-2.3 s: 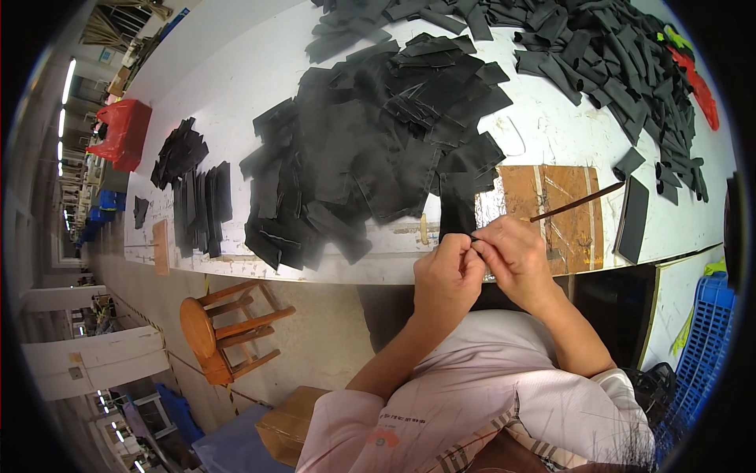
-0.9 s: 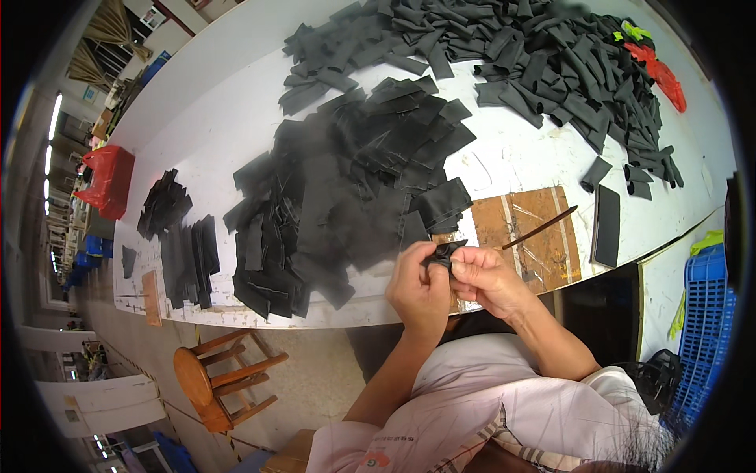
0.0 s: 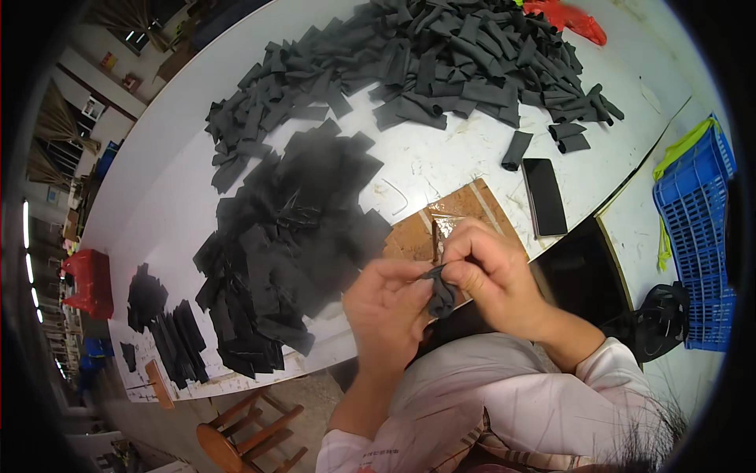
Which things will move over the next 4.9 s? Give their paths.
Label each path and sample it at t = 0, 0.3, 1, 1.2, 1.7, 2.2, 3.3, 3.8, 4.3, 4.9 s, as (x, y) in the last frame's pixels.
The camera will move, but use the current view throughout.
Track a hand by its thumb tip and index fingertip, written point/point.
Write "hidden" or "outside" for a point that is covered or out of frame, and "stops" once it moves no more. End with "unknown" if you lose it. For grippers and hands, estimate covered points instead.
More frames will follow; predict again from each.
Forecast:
black fabric sleeve: (439, 291) (422, 228) (425, 242) (423, 236) (444, 234) (439, 244) hidden hidden hidden hidden
black fabric sleeve: hidden hidden hidden hidden hidden hidden (354, 296) (362, 298) (368, 285) (365, 297)
left hand: (422, 280)/(414, 266) (395, 231)/(410, 207) (415, 239)/(404, 212) (416, 244)/(411, 222) (452, 236)/(446, 222) (419, 240)/(420, 225) (342, 298)/(335, 298) (352, 297)/(350, 298) (323, 278)/(329, 268) (336, 289)/(343, 282)
right hand: (450, 269)/(450, 265) (434, 216)/(445, 233) (434, 228)/(440, 241) (439, 224)/(443, 219) (444, 249)/(442, 235) (449, 249)/(440, 236) (365, 290)/(376, 285) (348, 284)/(350, 277) (360, 271)/(368, 271) (364, 294)/(369, 291)

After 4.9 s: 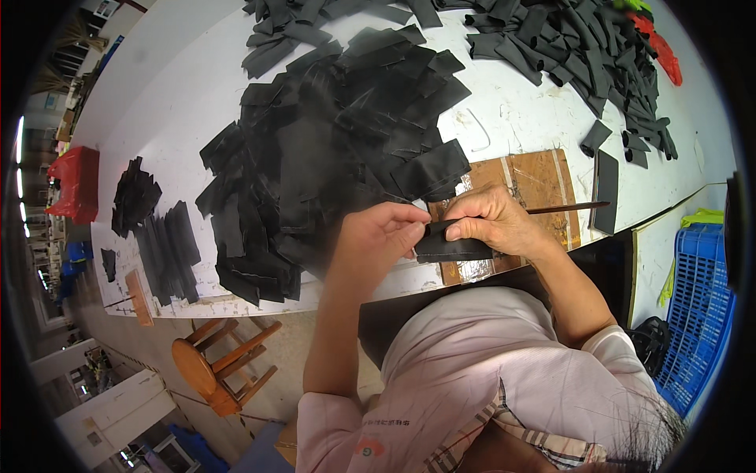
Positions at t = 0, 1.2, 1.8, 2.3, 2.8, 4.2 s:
black fabric sleeve: (449, 241) (430, 222) (481, 267) (578, 271) (539, 198) (529, 204)
left hand: (418, 225)/(426, 217) (422, 225)/(416, 209) (477, 294)/(487, 233) (565, 237)/(560, 219) (527, 186)/(547, 168) (551, 206)/(544, 192)
right hand: (447, 237)/(448, 234) (445, 219)/(448, 226) (497, 254)/(487, 261) (600, 250)/(598, 248) (551, 181)/(548, 199) (534, 221)/(543, 209)

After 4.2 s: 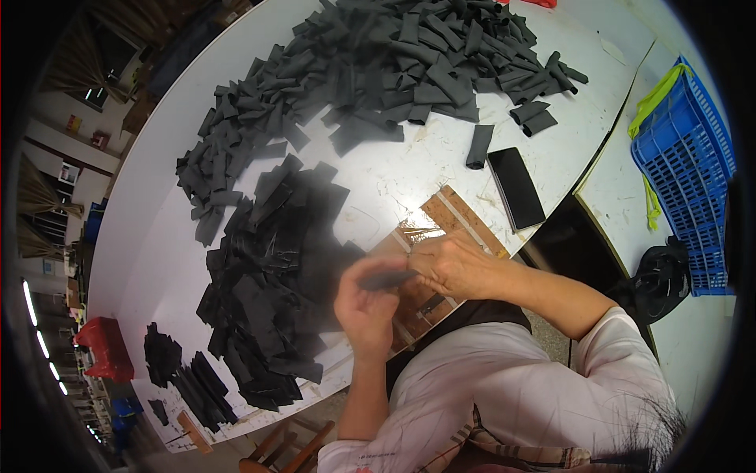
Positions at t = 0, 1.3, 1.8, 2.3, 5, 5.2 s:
black fabric sleeve: (387, 279) (410, 215) hidden hidden hidden hidden
black fabric sleeve: hidden hidden (348, 271) (344, 295) (371, 327) (406, 313)
left hand: (388, 280)/(385, 269) (337, 274)/(337, 265) (332, 279)/(328, 279) (318, 308)/(323, 298) (372, 331)/(350, 300) (396, 313)/(389, 306)
right hand: (416, 281)/(419, 268) (394, 234)/(412, 238) (381, 327)/(384, 321) (348, 295)/(341, 292) (386, 321)/(389, 318) (416, 315)/(418, 308)

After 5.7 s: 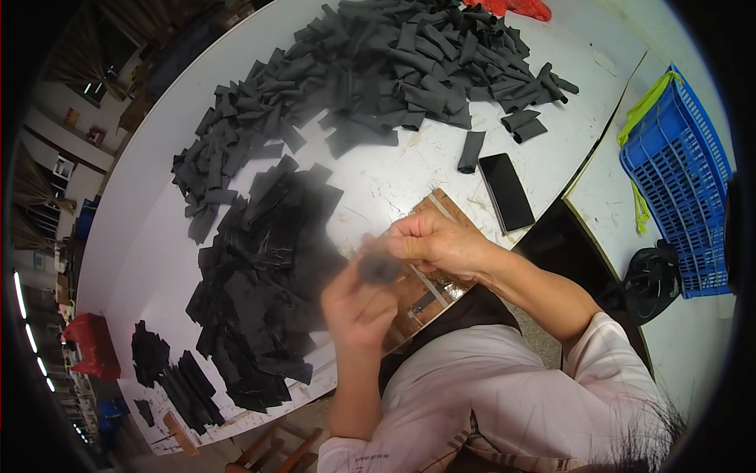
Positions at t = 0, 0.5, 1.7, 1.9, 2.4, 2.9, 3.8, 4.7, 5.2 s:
black fabric sleeve: (379, 266) (400, 270) (388, 270) (395, 250) hidden hidden hidden hidden hidden
black fabric sleeve: hidden hidden hidden hidden (333, 282) (331, 296) (325, 314) (329, 325) (335, 315)
left hand: (352, 266)/(370, 245) (387, 272)/(378, 249) (351, 271)/(359, 262) (355, 275)/(351, 268) (328, 283)/(321, 284) (338, 316)/(327, 312) (308, 317)/(310, 312) (317, 330)/(319, 324) (328, 326)/(324, 321)
right hand: (386, 248)/(394, 265) (398, 258)/(398, 249) (409, 278)/(417, 268) (405, 254)/(411, 253) (399, 318)/(406, 313) (339, 294)/(344, 287) (331, 300)/(327, 297) (336, 311)/(330, 311) (332, 316)/(332, 305)

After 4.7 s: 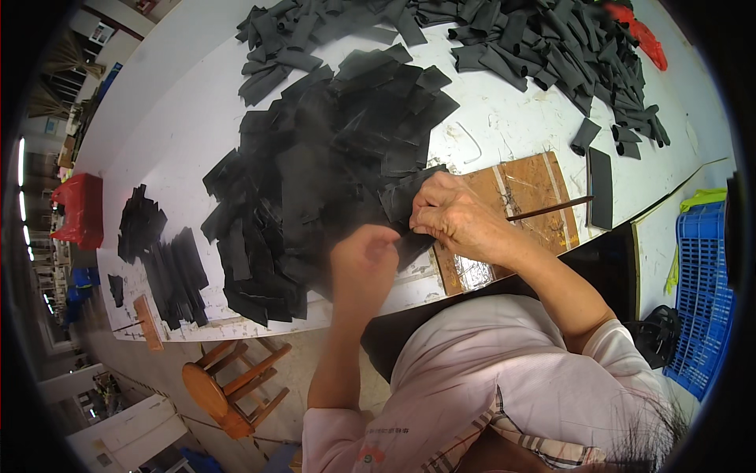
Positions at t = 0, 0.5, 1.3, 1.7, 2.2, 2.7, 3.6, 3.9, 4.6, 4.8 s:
black fabric sleeve: (410, 245) (426, 234) (411, 239) (458, 278) (480, 211) (465, 214) (463, 213) (487, 215) (474, 220) (496, 167)
left hand: (392, 247)/(397, 239) (408, 245)/(403, 239) (409, 244)/(404, 222) (478, 286)/(483, 243) (536, 203)/(559, 172) (489, 199)/(498, 176) (546, 216)/(540, 198) (551, 214)/(555, 207) (520, 200)/(520, 193) (452, 184)/(452, 175)
right hand: (426, 232)/(420, 229) (431, 236)/(434, 223) (435, 240)/(433, 245) (519, 266)/(517, 266) (566, 189)/(560, 208) (529, 196)/(533, 214) (532, 225)/(539, 219) (524, 226)/(523, 219) (523, 229)/(533, 224) (572, 179)/(553, 189)

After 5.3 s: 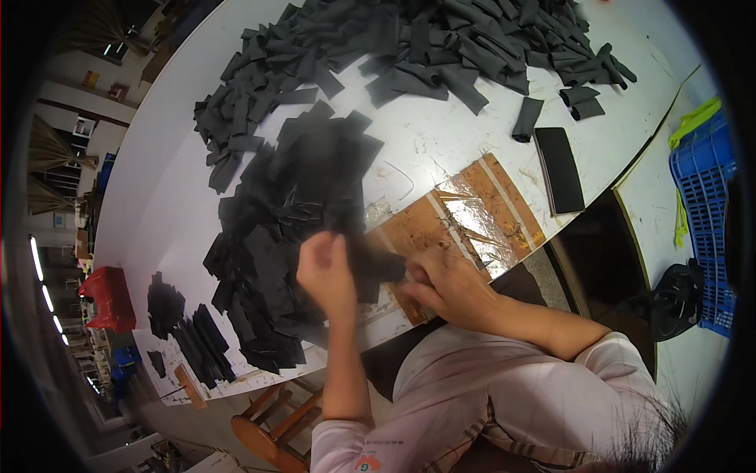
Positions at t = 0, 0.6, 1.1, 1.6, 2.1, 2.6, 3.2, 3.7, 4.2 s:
black fabric sleeve: (376, 265) (373, 293) (390, 312) (364, 292) (360, 275) (385, 299) (419, 284) (428, 246) (445, 252)
left hand: (337, 239)/(332, 239) (324, 285)/(336, 269) (358, 319)/(360, 306) (358, 291)/(356, 289) (349, 299)/(341, 280) (374, 304)/(361, 282) (414, 295)/(411, 287) (394, 249)/(417, 200) (428, 257)/(415, 221)
right hand: (408, 294)/(412, 270) (373, 286)/(372, 279) (379, 310)/(383, 302) (364, 297)/(364, 283) (372, 281)/(370, 280) (384, 283)/(390, 289) (438, 294)/(442, 291) (445, 221)/(453, 239) (441, 223)/(452, 240)

